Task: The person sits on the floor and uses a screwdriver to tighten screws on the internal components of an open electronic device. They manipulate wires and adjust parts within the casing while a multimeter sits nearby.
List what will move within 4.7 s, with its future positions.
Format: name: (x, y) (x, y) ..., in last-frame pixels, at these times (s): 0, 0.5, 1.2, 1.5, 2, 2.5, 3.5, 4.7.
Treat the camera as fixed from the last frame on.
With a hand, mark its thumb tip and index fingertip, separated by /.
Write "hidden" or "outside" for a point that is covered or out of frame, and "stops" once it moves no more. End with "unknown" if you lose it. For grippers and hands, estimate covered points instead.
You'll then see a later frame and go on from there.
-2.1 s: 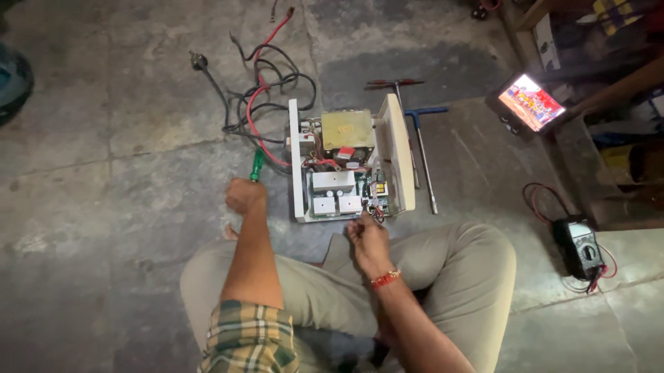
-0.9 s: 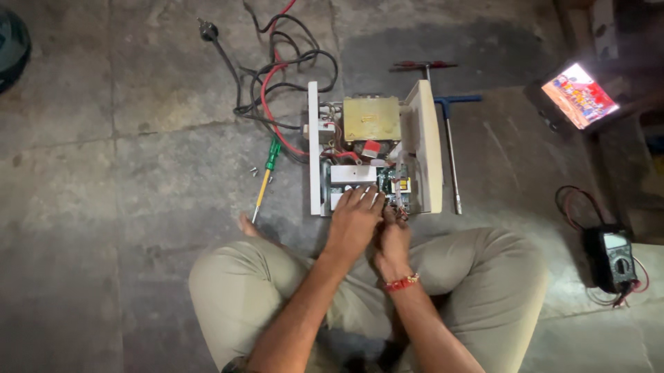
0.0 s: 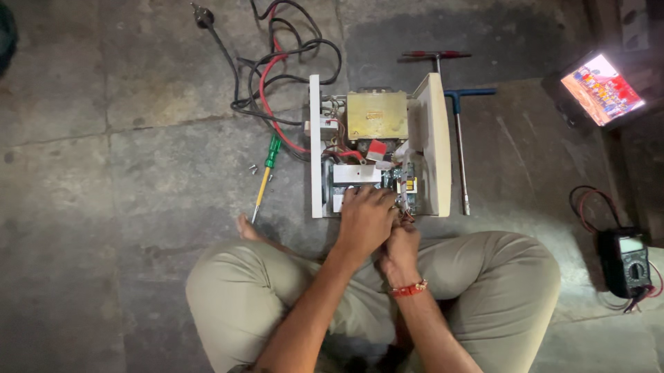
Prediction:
left hand: (396, 210)/(395, 195) (394, 200)/(393, 199) (391, 200)/(394, 197) (395, 201)/(395, 197) (394, 200)/(396, 196) (398, 203)/(406, 193) (389, 214)/(400, 210) (393, 210)/(400, 201)
right hand: (392, 215)/(385, 212) (389, 215)/(384, 209) (389, 217)/(383, 209) (392, 213)/(386, 211) (390, 221)/(386, 209) (388, 226)/(385, 220) (413, 214)/(416, 213) (405, 211)/(411, 215)

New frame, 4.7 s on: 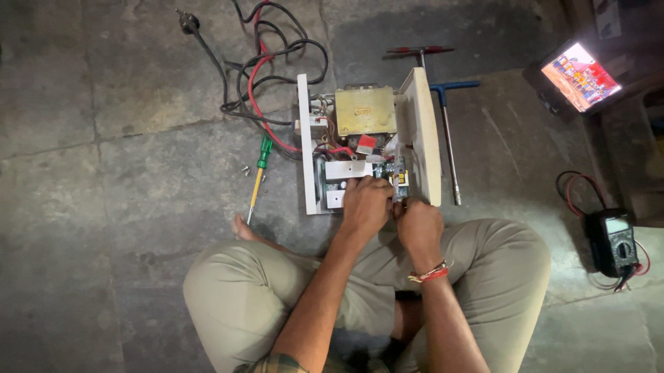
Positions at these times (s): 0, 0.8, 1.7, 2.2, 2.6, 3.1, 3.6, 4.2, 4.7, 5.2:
right hand: (398, 203)/(404, 207) (398, 205)/(407, 208) (411, 213)/(412, 208) (399, 202)/(409, 207) (405, 205)/(408, 212) stops

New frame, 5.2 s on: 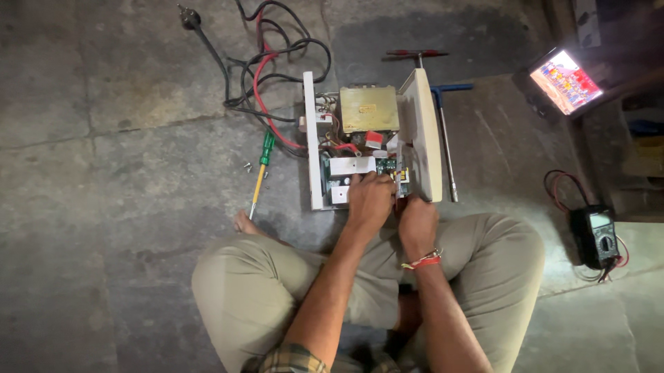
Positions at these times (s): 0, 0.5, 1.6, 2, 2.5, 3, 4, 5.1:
right hand: (407, 202)/(408, 205) (405, 197)/(410, 204) (395, 238)/(398, 207) (409, 216)/(406, 206) (403, 200)/(403, 197) (388, 221)/(389, 212) (391, 194)/(398, 197) (396, 197)/(400, 199)

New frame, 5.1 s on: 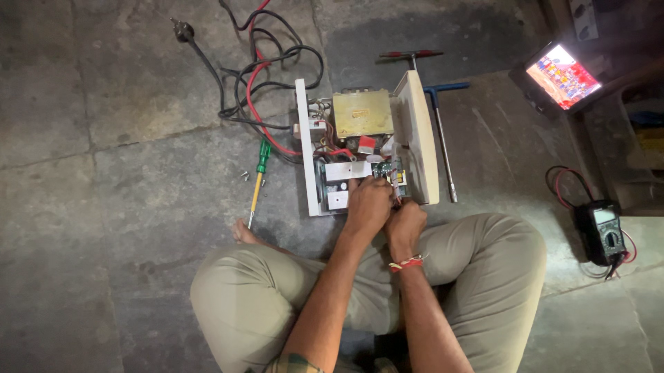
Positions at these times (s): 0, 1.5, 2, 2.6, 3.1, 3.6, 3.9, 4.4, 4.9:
bundle of thin coloured wires with connectors: (396, 198) (403, 191) (379, 179) stops
left hand: (390, 198)/(390, 197) (401, 191)/(400, 180) (369, 166)/(383, 164) (373, 184)/(374, 176) (377, 195)/(378, 179) (384, 200)/(380, 192) (383, 195)/(381, 183) stops
right hand: (394, 204)/(399, 205) (418, 218)/(422, 211) (403, 162)/(399, 158) (388, 164)/(391, 159) (386, 163)/(388, 159) (389, 161)/(391, 162) stops

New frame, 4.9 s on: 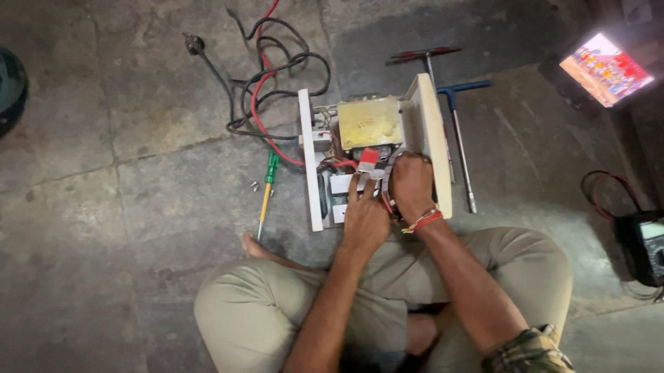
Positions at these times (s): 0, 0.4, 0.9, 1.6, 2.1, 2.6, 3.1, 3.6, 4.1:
bundle of thin coloured wires with connectors: (387, 194) (389, 192) (391, 193) (403, 189) (400, 189) (403, 188) (405, 183) (407, 179) (409, 175)
left hand: (391, 209)/(387, 195) (390, 211)/(383, 207) (386, 207)/(384, 202) (395, 215)/(394, 204) (393, 212)/(395, 192) (401, 210)/(403, 193) (433, 193)/(415, 183) (408, 214)/(395, 198) (397, 210)/(395, 191)
right hand: (398, 166)/(398, 168) (400, 166)/(401, 168) (402, 169)/(403, 172) (405, 167)/(410, 167) (402, 166)/(406, 168) (400, 169)/(406, 170) (413, 188)/(421, 188) (406, 177)/(415, 176) (409, 159)/(413, 160)

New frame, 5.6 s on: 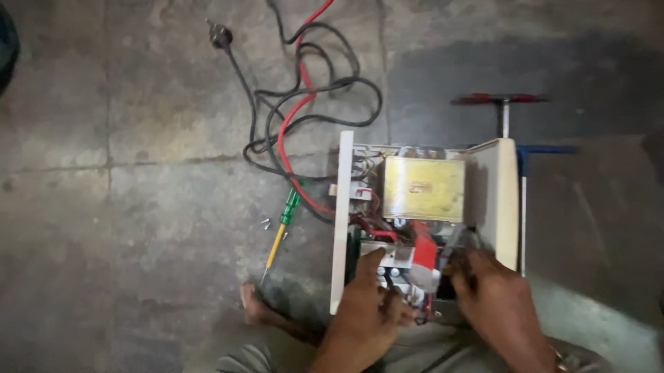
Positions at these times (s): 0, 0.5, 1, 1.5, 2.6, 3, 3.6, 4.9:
bundle of thin coloured wires with connectors: (434, 287) (431, 307) (464, 318) (483, 324) (517, 324) (468, 286) (444, 270) (451, 265)
left hand: (394, 292)/(392, 253) (392, 272)/(392, 258) (388, 244)/(398, 235) (380, 245)/(391, 234) (335, 231)/(398, 235) (391, 260)/(386, 243) (407, 261)/(384, 246) (407, 221)/(371, 216)
right hand: (456, 270)/(463, 253) (455, 283)/(446, 274) (470, 281)/(456, 268) (482, 278)/(457, 260) (492, 286)/(483, 270) (476, 257)/(455, 250) (450, 269)/(444, 268) (496, 265)/(490, 257)

